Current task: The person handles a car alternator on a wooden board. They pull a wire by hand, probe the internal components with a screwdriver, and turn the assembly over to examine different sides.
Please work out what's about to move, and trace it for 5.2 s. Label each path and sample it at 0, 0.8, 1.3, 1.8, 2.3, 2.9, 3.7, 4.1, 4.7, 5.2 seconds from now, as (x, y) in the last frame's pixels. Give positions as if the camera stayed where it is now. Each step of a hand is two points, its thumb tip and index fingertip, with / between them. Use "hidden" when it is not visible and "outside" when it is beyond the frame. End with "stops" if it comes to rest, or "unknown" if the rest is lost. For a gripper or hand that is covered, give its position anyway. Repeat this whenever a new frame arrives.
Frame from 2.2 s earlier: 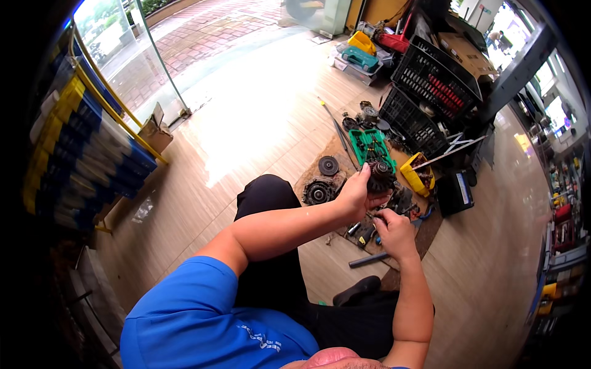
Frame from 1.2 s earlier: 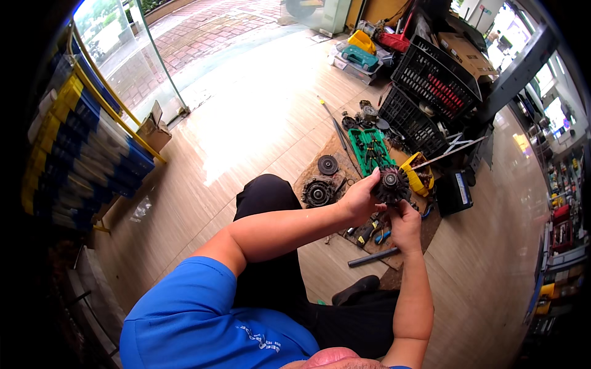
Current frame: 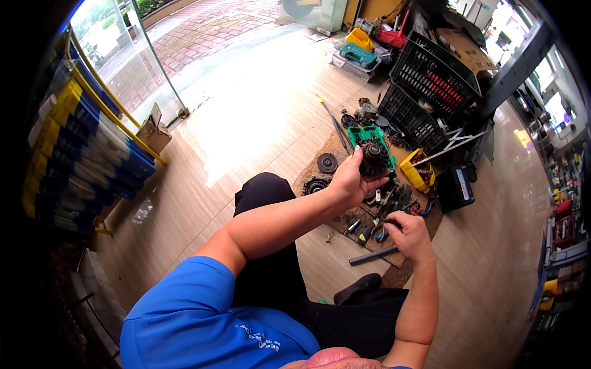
black finned alternator rotor: (373, 158) (362, 138) (375, 159) (381, 168) (380, 164) (386, 176) (387, 182) stops
thin dark wire: (383, 220) (387, 208) (370, 214) (373, 206) (402, 199) (399, 198) (402, 199) (403, 200) (406, 200) (414, 208)
left hand: (357, 148)/(376, 150) (343, 131)/(367, 132) (359, 149)/(376, 151) (366, 156)/(386, 160) (362, 149)/(388, 157) (373, 159)/(395, 170) (376, 164)/(397, 179) stops
right hand: (388, 226)/(389, 219) (394, 211)/(393, 209) (379, 216)/(382, 201) (375, 212)/(373, 209) (404, 203)/(405, 199) (399, 207)/(403, 198) (402, 203)/(401, 200) (405, 206)/(405, 202) (411, 202)/(411, 200) (418, 210)/(418, 209)

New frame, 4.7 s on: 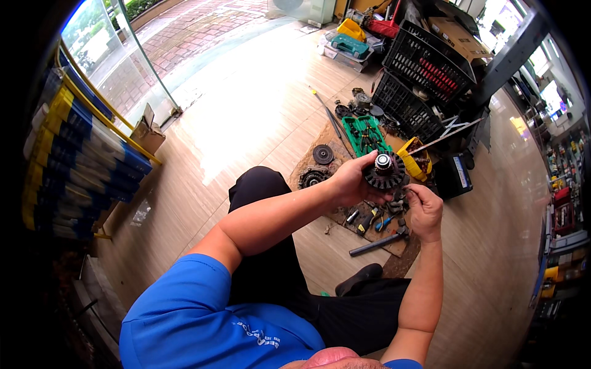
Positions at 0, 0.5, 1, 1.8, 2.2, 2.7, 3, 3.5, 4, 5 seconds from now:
black finned alternator rotor: (384, 170) (383, 169) (380, 165) (380, 167) (386, 178) (374, 159) (369, 146) (373, 153) (375, 151) (378, 161)
thin dark wire: (404, 188) (412, 196) (423, 201) (417, 205) (392, 200) (370, 203) (375, 195) (369, 188) (374, 186) (423, 181)
left hand: (373, 152)/(395, 167) (373, 150)/(394, 166) (372, 148)/(392, 162) (370, 150)/(390, 164) (376, 159)/(391, 173) (358, 146)/(375, 153) (353, 137)/(371, 139) (359, 142)/(375, 144) (358, 143)/(379, 143) (366, 145)/(388, 156)
right hand: (409, 190)/(409, 188) (416, 198)/(417, 197) (425, 202)/(427, 201) (420, 208)/(422, 200) (395, 206)/(394, 200) (378, 214)/(377, 209) (381, 203)/(381, 194) (372, 192)/(371, 188) (376, 189)/(375, 185) (425, 185)/(427, 181)

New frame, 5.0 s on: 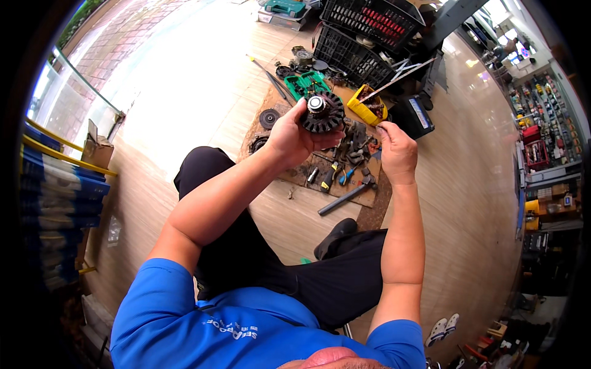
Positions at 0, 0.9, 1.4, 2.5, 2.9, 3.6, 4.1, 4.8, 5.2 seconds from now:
black finned alternator rotor: (321, 113) (328, 123) (331, 129) (328, 127) (328, 127) (328, 125) (316, 115) (305, 98) (305, 99)
thin dark wire: (376, 126) (358, 136) (343, 146) (348, 161) (352, 164) (343, 149) (313, 152) (335, 142) (337, 145)
left hand: (304, 99)/(332, 106) (311, 106)/(335, 117) (316, 114)/(333, 124) (314, 109)/(329, 119) (314, 110)/(328, 119) (312, 110)/(325, 121) (298, 105)/(319, 109) (285, 93)/(318, 94) (285, 93)/(318, 94)
right hand: (379, 130)/(381, 126) (362, 140)/(361, 138) (347, 148)/(349, 148) (355, 163)/(353, 162) (360, 166)/(361, 166) (349, 157)/(349, 145) (318, 158)/(318, 157) (341, 144)/(340, 140) (342, 150)/(342, 146)

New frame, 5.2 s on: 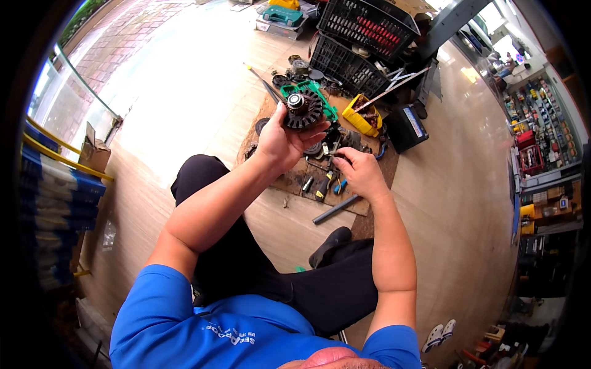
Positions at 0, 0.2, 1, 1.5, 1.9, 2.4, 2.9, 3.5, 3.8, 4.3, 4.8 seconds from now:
black finned alternator rotor: (301, 109) (310, 114) (317, 125) (318, 127) (322, 136) (326, 139) (320, 137) (320, 135) (320, 137) (320, 136) (311, 131)
thin dark wire: (331, 155) (318, 163) (345, 146) (347, 142) (340, 150) (334, 151) (342, 157) (347, 158) (334, 168) (339, 170) (356, 164)
left hand: (282, 103)/(314, 104) (290, 107)/(320, 109) (298, 112)/(329, 120) (301, 113)/(329, 124) (307, 120)/(328, 131) (310, 122)/(326, 134) (306, 119)/(323, 130) (306, 120)/(322, 129) (307, 121)/(322, 130) (306, 121)/(322, 129) (298, 115)/(316, 124)
right hand: (336, 159)/(336, 155) (326, 163)/(327, 152) (350, 151)/(349, 144) (352, 147)/(349, 143) (344, 156)/(342, 147) (337, 154)/(342, 155) (347, 158)/(350, 159) (355, 165)/(351, 165) (347, 175)/(343, 170) (348, 172)/(348, 169) (363, 167)/(364, 164)

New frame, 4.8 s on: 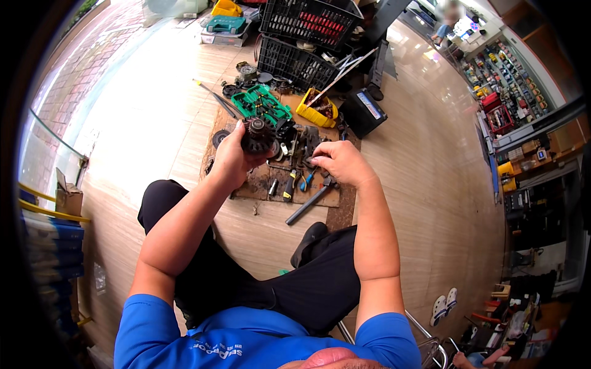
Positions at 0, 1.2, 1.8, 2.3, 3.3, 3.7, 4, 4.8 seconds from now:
black finned alternator rotor: (258, 136) (255, 129) (254, 134) (258, 132) (252, 128) (253, 126) (263, 134) (269, 143)
thin dark wire: (308, 159) hidden hidden hidden (269, 158) (294, 145) (309, 135) (294, 142)
left hand: (242, 123)/(261, 128) (242, 121)/(258, 121) (244, 123)/(257, 124) (249, 123)/(257, 120) (238, 125)/(257, 119) (237, 126)/(262, 119) (248, 129)/(270, 125) (256, 133)/(273, 132)
right hand: (316, 160)/(317, 158) (299, 160)/(301, 143) (294, 271)/(286, 223) (338, 231)/(327, 200) (277, 159)/(280, 156) (297, 146)/(302, 144) (314, 137)/(317, 134) (300, 146)/(298, 145)

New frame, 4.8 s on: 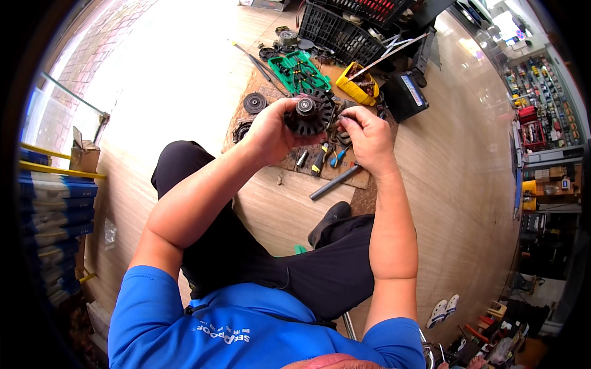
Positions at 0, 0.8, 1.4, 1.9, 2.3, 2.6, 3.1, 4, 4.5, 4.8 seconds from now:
black finned alternator rotor: (309, 113) (289, 91) (288, 85) (285, 86) (314, 116) (313, 119) (313, 118) (311, 114) (322, 123) (319, 119)
thin dark wire: (337, 115) (342, 140) (360, 132) (376, 131) (367, 128) (361, 127) (345, 122) (341, 126) (335, 117) (328, 121)
left hand: (297, 100)/(316, 101) (272, 86)/(304, 83) (270, 79)/(299, 73) (263, 84)/(294, 76) (300, 104)/(323, 108) (299, 106)/(321, 112) (301, 105)/(323, 111) (298, 103)/(321, 110) (310, 106)/(320, 110) (308, 107)/(316, 110)
right hand: (343, 122)/(341, 119) (349, 143)/(352, 142) (364, 136)/(363, 136) (382, 137)/(383, 131) (323, 146)/(319, 118) (323, 142)/(318, 132) (349, 128)/(343, 122) (345, 135)/(343, 126) (342, 120)/(343, 117) (333, 124)/(335, 122)

